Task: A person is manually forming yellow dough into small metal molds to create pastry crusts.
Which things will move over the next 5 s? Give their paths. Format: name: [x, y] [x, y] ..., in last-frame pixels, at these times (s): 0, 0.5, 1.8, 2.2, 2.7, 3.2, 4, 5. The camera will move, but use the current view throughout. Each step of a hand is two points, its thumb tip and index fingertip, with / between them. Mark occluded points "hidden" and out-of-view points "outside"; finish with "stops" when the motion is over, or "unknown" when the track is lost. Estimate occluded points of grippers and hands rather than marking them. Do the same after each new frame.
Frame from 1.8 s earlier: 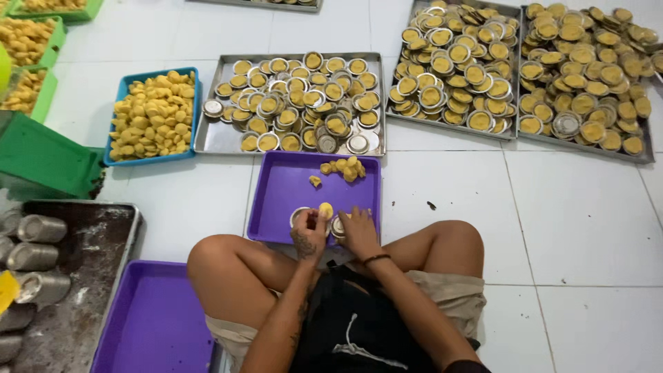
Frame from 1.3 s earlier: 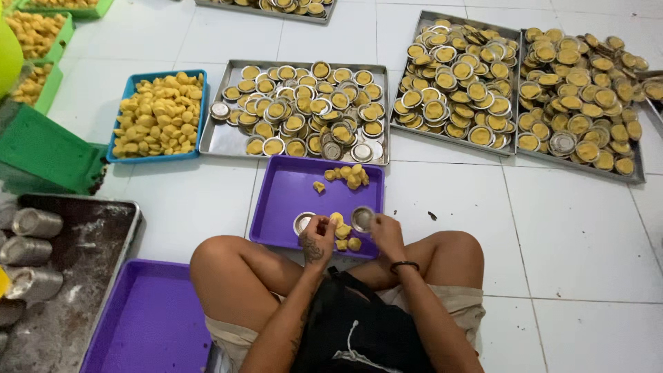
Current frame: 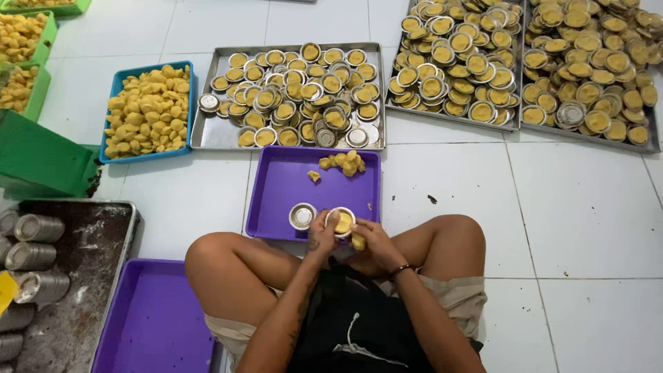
left hand: [339, 212]/[341, 219] [335, 210]/[339, 217] [338, 213]/[340, 219] [338, 213]/[339, 222] [338, 213]/[339, 219] [337, 214]/[338, 221] [346, 215]/[337, 205] [353, 223]/[342, 210]
right hand: [348, 224]/[344, 223] [346, 225]/[346, 232] [350, 221]/[348, 231] [350, 223]/[347, 230] [350, 222]/[345, 227] [350, 223]/[347, 231] [348, 221]/[346, 227] [354, 217]/[353, 234]

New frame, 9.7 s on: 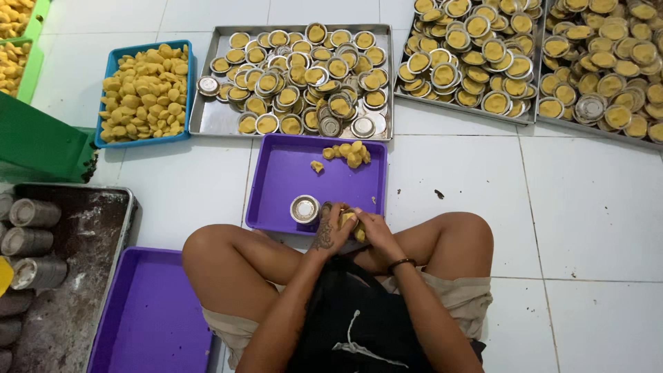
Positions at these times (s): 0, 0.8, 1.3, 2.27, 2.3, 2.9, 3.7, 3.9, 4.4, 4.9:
yellow dough lump: [359, 235] [360, 235] [360, 235] [356, 236] [355, 237] [360, 234] [358, 232] [359, 233] [357, 233] [369, 223]
left hand: [355, 215]/[348, 205] [356, 217]/[348, 207] [356, 215]/[348, 206] [338, 204]/[336, 201] [338, 203]/[337, 201] [342, 202]/[340, 218] [336, 202]/[340, 204] [336, 202]/[340, 205] [337, 203]/[342, 205] [343, 206]/[346, 212]
right hand: [356, 208]/[353, 225] [357, 209]/[355, 226] [355, 211]/[351, 226] [345, 213]/[344, 219] [345, 214]/[344, 220] [352, 207]/[350, 215] [350, 213]/[350, 222] [348, 214]/[349, 222] [348, 213]/[349, 221] [369, 208]/[365, 207]

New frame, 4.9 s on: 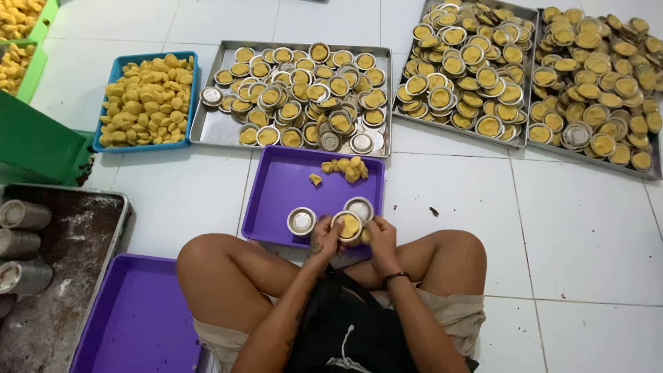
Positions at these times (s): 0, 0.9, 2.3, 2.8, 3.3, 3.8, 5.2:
round metal tart mold: [346, 226] [324, 212] [346, 217] stops
yellow dough piece: [347, 226] [325, 211] [346, 216] stops
left hand: [341, 219]/[343, 225] [319, 211]/[324, 223] [343, 217]/[342, 226] [343, 218]/[341, 226] [342, 216]/[341, 225] [341, 217]/[340, 225] [347, 221]/[345, 229]
right hand: [366, 222]/[362, 221] [361, 222]/[358, 219] [356, 220]/[350, 217] [355, 222]/[350, 219] [354, 220]/[349, 219] [353, 219]/[350, 219] [360, 223]/[354, 224]

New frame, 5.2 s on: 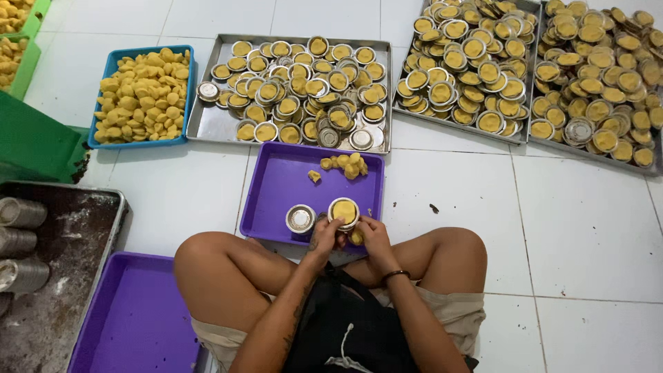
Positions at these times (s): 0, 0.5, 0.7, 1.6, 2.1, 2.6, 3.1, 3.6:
yellow dough lump: [356, 237] [357, 239] [356, 239] [353, 242] [351, 243] [357, 234] [359, 231] [370, 230]
right hand: [357, 221]/[351, 222] [356, 222]/[349, 223] [355, 221]/[349, 219] [353, 224]/[346, 218] [348, 228]/[343, 227] [353, 215]/[349, 215] [349, 225]/[348, 216] [372, 213]/[374, 210]

